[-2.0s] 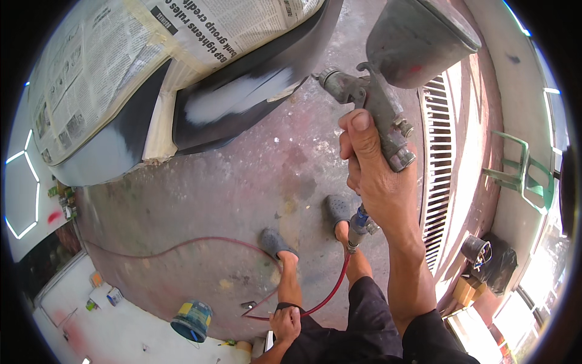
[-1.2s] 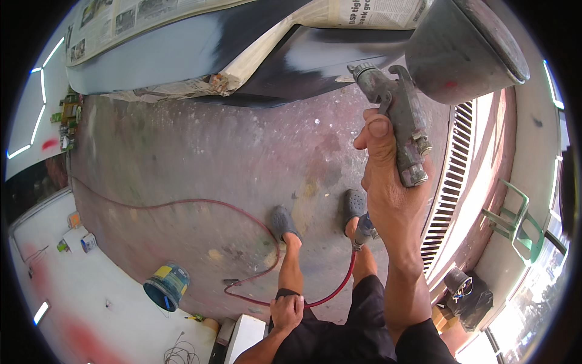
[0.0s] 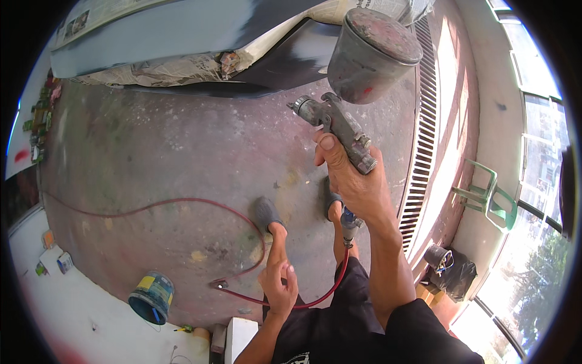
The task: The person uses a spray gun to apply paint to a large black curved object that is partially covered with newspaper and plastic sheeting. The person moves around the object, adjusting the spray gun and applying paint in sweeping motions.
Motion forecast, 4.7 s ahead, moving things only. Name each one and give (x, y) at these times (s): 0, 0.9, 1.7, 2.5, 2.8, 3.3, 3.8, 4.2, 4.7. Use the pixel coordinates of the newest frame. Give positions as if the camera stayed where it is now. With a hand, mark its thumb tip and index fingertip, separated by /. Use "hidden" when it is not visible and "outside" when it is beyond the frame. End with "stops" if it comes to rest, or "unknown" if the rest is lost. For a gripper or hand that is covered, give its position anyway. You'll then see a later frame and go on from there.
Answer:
gray metal spray gun with paint cup: (342, 120) (390, 154) (415, 134) (423, 130) (415, 133) (407, 132) (407, 131) (402, 133) (397, 145)
left hand: (290, 268)/(287, 263) (396, 214)/(431, 192) (417, 195)/(438, 184) (430, 171)/(449, 161) (421, 178)/(442, 166) (418, 179)/(439, 167) (411, 184)/(437, 173) (418, 189)/(432, 180) (415, 203)/(427, 194)
right hand: (323, 137)/(316, 138) (365, 194)/(365, 181) (391, 185)/(389, 177) (401, 177)/(397, 158) (395, 181)/(391, 163) (386, 184)/(381, 172) (385, 179)/(381, 166) (380, 191)/(380, 175) (382, 201)/(379, 184)

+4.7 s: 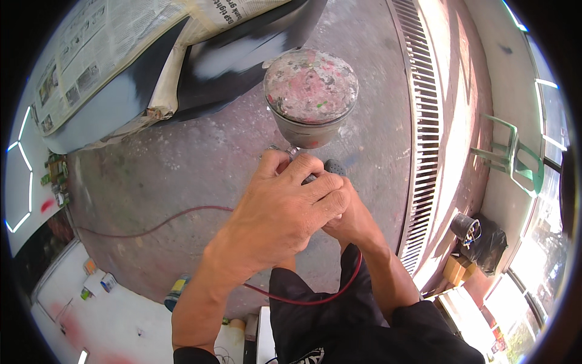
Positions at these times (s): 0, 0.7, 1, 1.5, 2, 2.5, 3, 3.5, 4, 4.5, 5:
gray metal spray gun with paint cup: (302, 144) (317, 139) (324, 137) (329, 137) (337, 125) (357, 122) (308, 131) (311, 122) (323, 115) (314, 121) (326, 110)
left hand: (324, 214)/(336, 203) (332, 207)/(340, 201) (347, 215)/(369, 187) (311, 186)/(317, 180) (318, 178)/(330, 177) (327, 170)/(337, 169) (293, 167)/(300, 163) (296, 151)/(304, 149) (303, 144)/(299, 141) (319, 145)/(312, 151) (300, 176)/(289, 179)
right hand: (304, 208)/(300, 188) (310, 202)/(313, 190) (311, 191)/(314, 176) (310, 153)/(307, 151) (317, 137)/(313, 139) (340, 129)/(332, 129) (288, 148)/(285, 141) (299, 137)/(294, 129) (313, 121)/(306, 118) (306, 130)/(301, 124) (312, 114)/(307, 110)

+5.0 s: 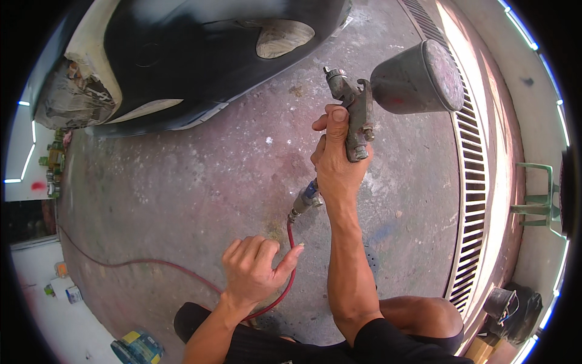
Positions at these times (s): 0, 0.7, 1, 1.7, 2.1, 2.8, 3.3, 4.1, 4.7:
gray metal spray gun with paint cup: (360, 109) (290, 124) (314, 101) (358, 98) (355, 105) (347, 98) (351, 101) (351, 95) (374, 91)
left hand: (298, 250)/(274, 254) (286, 264)/(272, 270) (285, 267)/(272, 272) stops
right hand: (332, 110)/(321, 112) (260, 141)/(252, 137) (287, 111)/(271, 117) (334, 106)/(313, 119) (337, 108)/(312, 116) (328, 97)/(312, 116) (326, 102)/(319, 120) (334, 89)/(318, 108) (354, 87)/(339, 105)

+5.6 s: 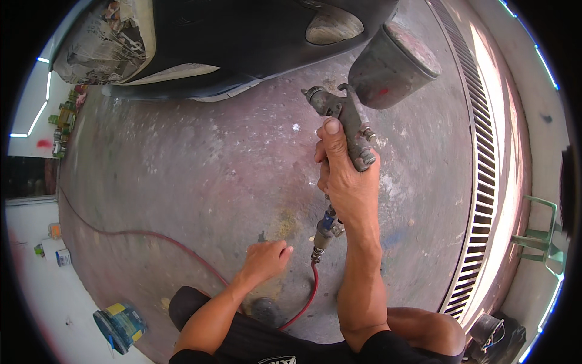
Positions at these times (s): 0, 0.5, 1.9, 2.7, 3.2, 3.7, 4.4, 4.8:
gray metal spray gun with paint cup: (350, 114) (356, 117) (285, 142) (321, 119) (317, 120) (339, 118) (323, 122) (345, 117)
left hand: (291, 249)/(280, 256) (291, 250)/(282, 254) (304, 197)/(282, 209) (246, 183)/(245, 213) (233, 183)/(235, 213) (238, 183)/(237, 213) (241, 184)/(240, 213) (246, 185)/(241, 213)
right hand: (332, 121)/(321, 139) (327, 126)/(328, 144) (273, 171)/(277, 161) (296, 132)/(302, 144) (289, 130)/(294, 145) (309, 122)/(310, 138) (286, 134)/(291, 139) (316, 127)/(310, 139)

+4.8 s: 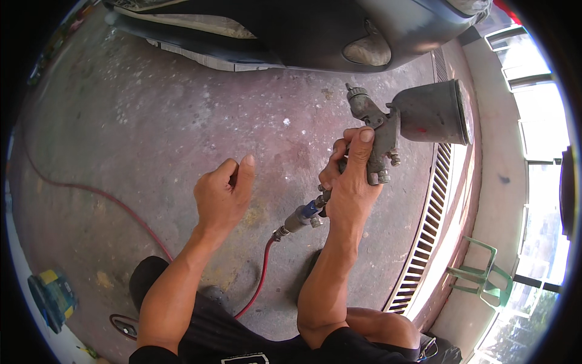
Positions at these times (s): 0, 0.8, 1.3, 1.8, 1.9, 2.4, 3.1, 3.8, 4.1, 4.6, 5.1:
gray metal spray gun with paint cup: (387, 130) (373, 118) (413, 134) (345, 100) (348, 91) (381, 108) (382, 31) (399, 20) (451, 69) (492, 187) (336, 158)
red air hose: (107, 196) (107, 196) (107, 196) (107, 196) (107, 196) (107, 196) (107, 196) (107, 196) (250, 247) (221, 230) (146, 263)
left hand: (250, 159)/(233, 188) (242, 159)/(225, 189) (244, 162)/(227, 191) (236, 160)/(222, 189) (239, 160)/(223, 188) (247, 169)/(232, 192) (245, 169)/(229, 193) (251, 164)/(236, 189) (269, 200)/(277, 214) (228, 252)/(221, 247) (183, 274)/(177, 276)
right hand: (368, 129)/(343, 136) (350, 122)/(322, 131) (391, 127)/(364, 131) (299, 105)/(287, 115) (306, 99)/(287, 115) (337, 105)/(324, 115) (324, 28)/(308, 72) (343, 2)/(327, 43) (432, 40)/(373, 61) (492, 173)/(463, 156) (335, 155)/(305, 156)

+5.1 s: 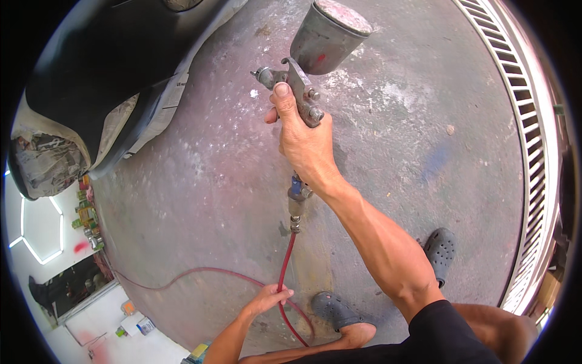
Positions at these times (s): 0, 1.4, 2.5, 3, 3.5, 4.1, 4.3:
gray metal spray gun with paint cup: (297, 82) (270, 83) (290, 63) (295, 51) (280, 59) (342, 8) outside
red air hose: (280, 288) (311, 304) (298, 308) (288, 307) (295, 305) (318, 280) (318, 271)
left hand: (290, 293)/(288, 296) (327, 306)/(319, 309) (320, 299)/(312, 302) (308, 300)/(301, 302) (313, 301)/(305, 302) (344, 276)/(330, 272) (349, 263)/(333, 259)
right hand: (277, 85)/(270, 115) (260, 90)/(267, 132) (279, 65)/(273, 105) (280, 50)/(270, 91) (269, 60)/(264, 105) (329, 5)/(324, 49) outside/(338, 15)

